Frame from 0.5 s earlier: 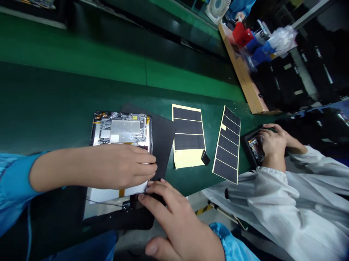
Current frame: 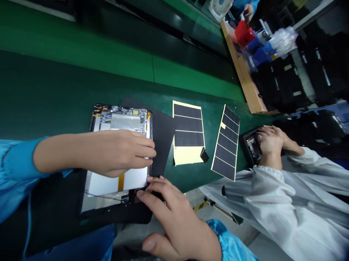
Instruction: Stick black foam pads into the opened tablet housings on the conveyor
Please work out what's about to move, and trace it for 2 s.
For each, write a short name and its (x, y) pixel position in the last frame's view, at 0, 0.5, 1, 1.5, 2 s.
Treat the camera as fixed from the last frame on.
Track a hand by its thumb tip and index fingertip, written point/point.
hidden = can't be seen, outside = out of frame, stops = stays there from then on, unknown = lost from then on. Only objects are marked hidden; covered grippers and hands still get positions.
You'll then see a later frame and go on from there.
small black foam pad: hidden hidden (150, 151) (150, 154) (146, 158)
right hand: outside/(136, 195) (143, 231)/(138, 195) (154, 160)/(147, 156) (154, 166)/(147, 162) (152, 184)/(147, 161)

